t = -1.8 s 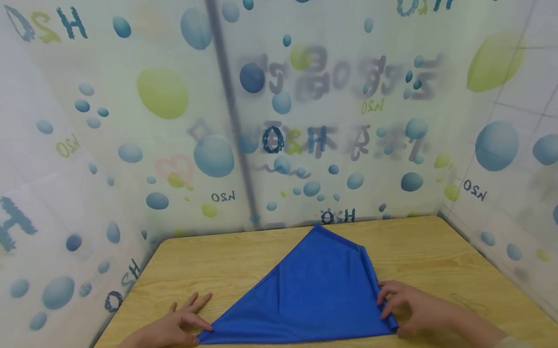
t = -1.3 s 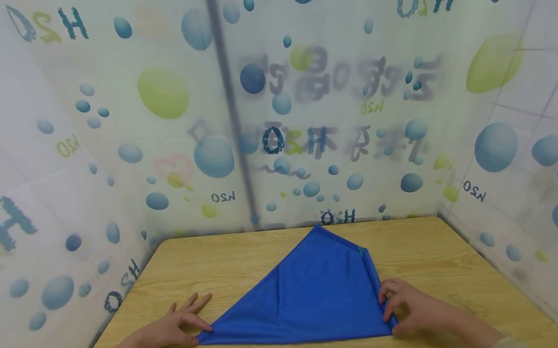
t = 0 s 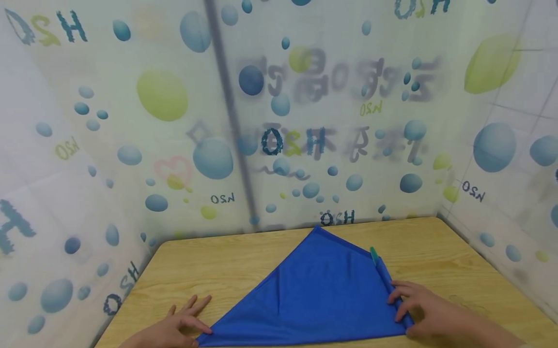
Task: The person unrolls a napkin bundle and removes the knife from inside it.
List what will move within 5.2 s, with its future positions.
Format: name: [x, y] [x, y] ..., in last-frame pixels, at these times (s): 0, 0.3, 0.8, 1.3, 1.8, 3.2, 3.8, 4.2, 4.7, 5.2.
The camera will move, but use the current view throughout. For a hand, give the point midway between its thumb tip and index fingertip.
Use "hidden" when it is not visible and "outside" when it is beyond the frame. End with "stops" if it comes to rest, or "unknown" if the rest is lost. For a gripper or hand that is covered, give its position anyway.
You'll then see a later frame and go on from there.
iridescent table knife: [374, 256] [375, 256] [387, 259] [387, 258] [391, 261] [414, 270] [416, 272] [420, 273] [426, 275] [428, 276]
right hand: [397, 327] [400, 328] [413, 331] [413, 329] [418, 327] [436, 324] [429, 322] [435, 321] [444, 319] [441, 317]

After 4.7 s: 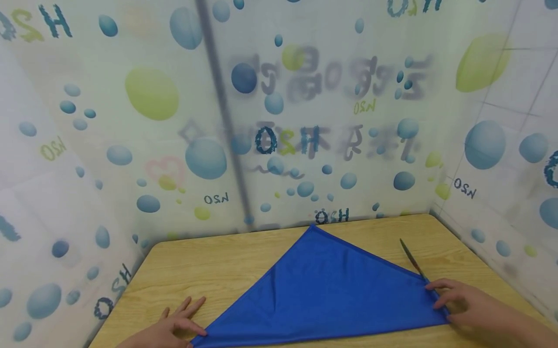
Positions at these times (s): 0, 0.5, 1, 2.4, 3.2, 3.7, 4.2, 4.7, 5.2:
iridescent table knife: [419, 272] [421, 273] [423, 274] [431, 276] [431, 274] [433, 274] [435, 274] [437, 275] [440, 275]
right hand: [437, 315] [434, 313] [435, 313] [441, 311] [437, 309] [439, 310] [441, 309] [446, 307] [454, 306]

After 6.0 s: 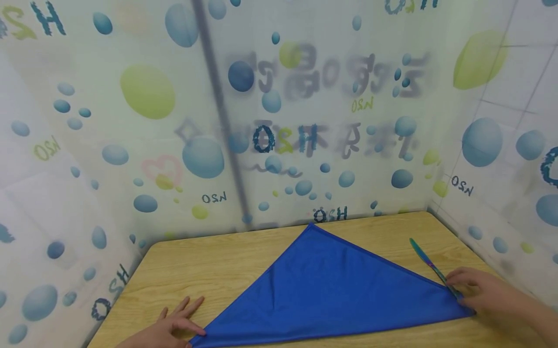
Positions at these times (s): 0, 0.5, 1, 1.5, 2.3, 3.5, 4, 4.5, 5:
left hand: [192, 338] [192, 338] [192, 338] [186, 344] [188, 344] outside [188, 344] [191, 339] [191, 339]
right hand: [446, 294] [440, 287] [438, 283] [434, 281] [430, 280] [424, 277] stops

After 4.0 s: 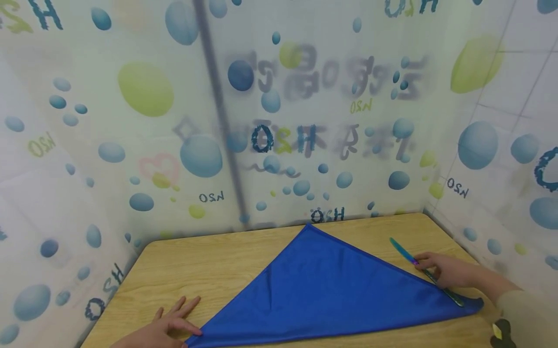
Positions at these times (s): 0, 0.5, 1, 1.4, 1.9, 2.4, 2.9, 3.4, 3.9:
iridescent table knife: [426, 272] [427, 271] [426, 271] [426, 272] [425, 252] [423, 252] [419, 249] stops
right hand: [421, 278] [423, 278] [423, 276] [422, 273] [421, 254] [420, 253] stops

